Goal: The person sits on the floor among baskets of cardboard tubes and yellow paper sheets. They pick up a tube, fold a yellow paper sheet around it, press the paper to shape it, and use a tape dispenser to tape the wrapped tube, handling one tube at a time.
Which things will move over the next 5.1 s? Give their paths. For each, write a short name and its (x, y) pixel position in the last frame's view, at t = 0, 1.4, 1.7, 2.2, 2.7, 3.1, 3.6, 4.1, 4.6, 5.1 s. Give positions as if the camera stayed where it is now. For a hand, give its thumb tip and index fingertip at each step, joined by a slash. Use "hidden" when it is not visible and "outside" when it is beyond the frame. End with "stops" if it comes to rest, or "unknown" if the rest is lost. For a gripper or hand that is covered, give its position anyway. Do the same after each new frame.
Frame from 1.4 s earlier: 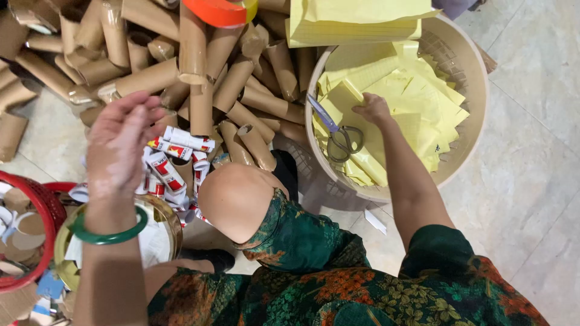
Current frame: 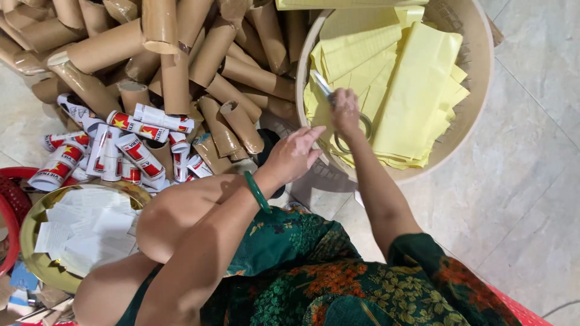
scissors: (343, 116) (380, 138) (380, 138) (380, 138) hidden hidden hidden hidden hidden hidden
yellow paper sheet with grid backing: (349, 77) (342, 101) (302, 92) (201, 57) (76, 150) (45, 153) (21, 155) (41, 152) (58, 151) (38, 159)
bunch of loose yellow paper sheets: (349, 81) (340, 105) (301, 96) (204, 65) (79, 161) (47, 161) (26, 164) (55, 157) (59, 192) (86, 194)
left hand: (321, 152)/(324, 126) (333, 121)/(312, 87) (288, 95)/(282, 98) (182, 64)/(156, 48) (31, 174)/(21, 165) (41, 182)/(20, 176) (18, 182)/outside (20, 168)/outside (23, 205)/(11, 203) (67, 204)/(41, 235)
right hand: (333, 104)/(336, 93) (342, 78)/(350, 72) (300, 61)/(306, 52) unknown

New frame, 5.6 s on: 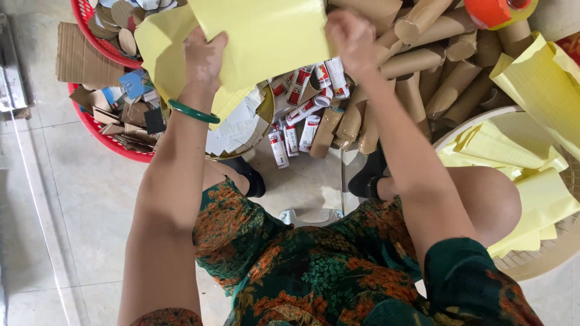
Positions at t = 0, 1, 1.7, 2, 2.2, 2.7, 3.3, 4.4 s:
yellow paper sheet with grid backing: (267, 36) (251, 49) (227, 62) stops
curled red and white label: hidden (328, 13) (275, 21) (281, 35) (282, 44) (272, 39) (217, 37) (235, 33)
left hand: (225, 35)/(219, 32) (262, 76)/(246, 40) (274, 17)/(274, 23) (285, 21)/(286, 28) (294, 37)/(286, 42) (283, 44)/(275, 31) (224, 22)/(213, 18) (234, 76)/(215, 47)
right hand: (329, 31)/(329, 23) (342, 32)/(351, 12) (283, 34)/(297, 17) (292, 26)/(294, 19) (304, 26)/(305, 17) (325, 16)/(326, 13) (262, 50)/(263, 50) (252, 24)/(258, 26)

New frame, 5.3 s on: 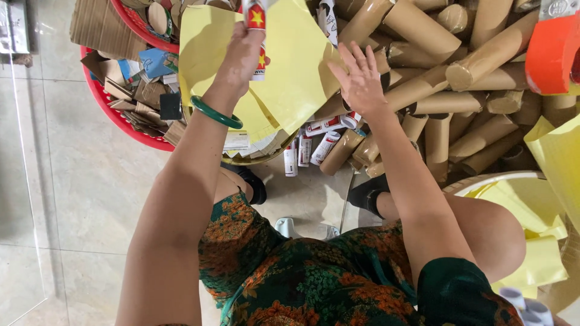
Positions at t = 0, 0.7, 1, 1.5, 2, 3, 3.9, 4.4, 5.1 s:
yellow paper sheet with grid backing: (285, 65) (244, 53) (251, 45) outside outside outside outside (275, 17) (251, 28)
left hand: (260, 29)/(260, 27) (304, 59)/(307, 48) (314, 56)/(303, 26) (299, 29)/outside (284, 28)/outside (309, 29)/outside outside (271, 17)/(284, 12) (247, 2)/outside
right hand: (350, 81)/(330, 59) (301, 65)/(299, 58) (303, 41)/(308, 26) (308, 25)/(292, 4) (305, 21)/(287, 10) (326, 12)/(294, 1) (322, 10)/outside (298, 30)/(295, 8) (283, 66)/(279, 19)

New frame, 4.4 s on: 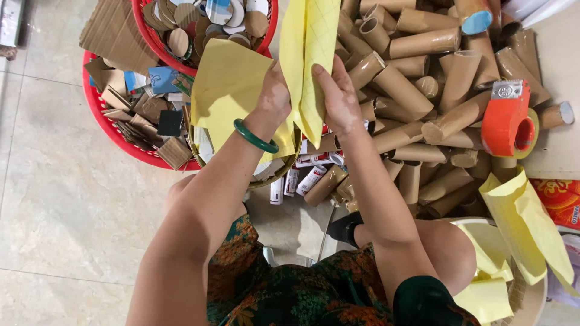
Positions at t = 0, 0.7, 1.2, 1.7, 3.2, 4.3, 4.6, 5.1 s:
yellow paper sheet with grid backing: (308, 54) (291, 59) (287, 46) (276, 32) (357, 107) (353, 98) (341, 106) (359, 121)
left hand: (292, 53)/(302, 51) (279, 38)/(284, 38) (304, 44)/(297, 38) (303, 44)/(297, 41) (336, 104)/(350, 88) (326, 97)/(337, 79) (337, 119)/(338, 86) (350, 140)/(356, 106)
right hand: (318, 67)/(315, 50) (304, 94)/(306, 56) (304, 97)/(317, 52) (302, 98)/(320, 68) (373, 106)/(373, 90) (370, 113)/(378, 110) (397, 95)/(386, 94) (396, 116)/(379, 109)

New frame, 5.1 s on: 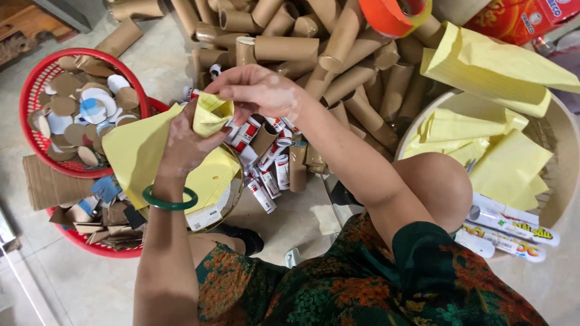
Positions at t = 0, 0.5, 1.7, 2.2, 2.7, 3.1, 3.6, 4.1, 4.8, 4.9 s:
yellow paper sheet with grid backing: (211, 115) (214, 115) (220, 104) (215, 99) (220, 97) (252, 114) (231, 106) (227, 127) (170, 114) (164, 118)
brown cardboard tube: hidden hidden hidden hidden hidden (296, 92) (267, 92) (244, 118) (201, 137) (180, 147)
left hand: (228, 131)/(212, 101) (224, 127)/(204, 101) (227, 121)/(206, 101) (227, 118)/(200, 93) (225, 114)/(201, 92) (258, 133)/(234, 107) (237, 128)/(212, 100) (221, 129)/(218, 107) (116, 111)/(56, 109) (98, 122)/(86, 118)
right hand: (221, 92)/(208, 96) (221, 95)/(209, 98) (224, 87)/(223, 87) (226, 89)/(232, 91) (261, 80)/(262, 80) (291, 102)/(292, 100) (269, 110)/(260, 77) (254, 134)/(229, 103) (197, 144)/(185, 106) (181, 152)/(166, 114)

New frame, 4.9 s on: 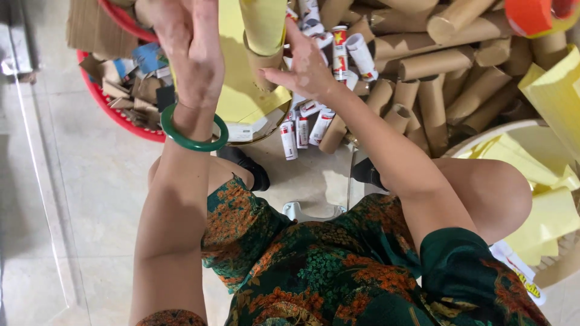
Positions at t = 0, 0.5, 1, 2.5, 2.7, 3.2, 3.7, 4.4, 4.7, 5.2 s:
yellow paper sheet with grid backing: (264, 23) (266, 72) (255, 60) (254, 66) (257, 64) (258, 65) (259, 63) (254, 66) (255, 63) (255, 69)
brown cardboard tube: (265, 65) (265, 81) (256, 71) (254, 78) (257, 76) (259, 77) (258, 81) stops
left hand: outside (247, 56)/(251, 38) (263, 81)/(249, 39) (257, 68)/(252, 57) (252, 67)/(251, 60) (245, 69)/(244, 63) (251, 68)/(247, 55) (252, 80)/(251, 76) (246, 73)/(242, 75) (248, 70)/(243, 77)
right hand: (264, 72)/(267, 19) (256, 91)/(250, 59) (271, 97)/(256, 45) (262, 67)/(262, 55) (262, 66)/(259, 57) (255, 68)/(256, 59) (260, 68)/(261, 63) (259, 65)/(259, 63) (251, 70)/(253, 60) (254, 70)/(255, 62)

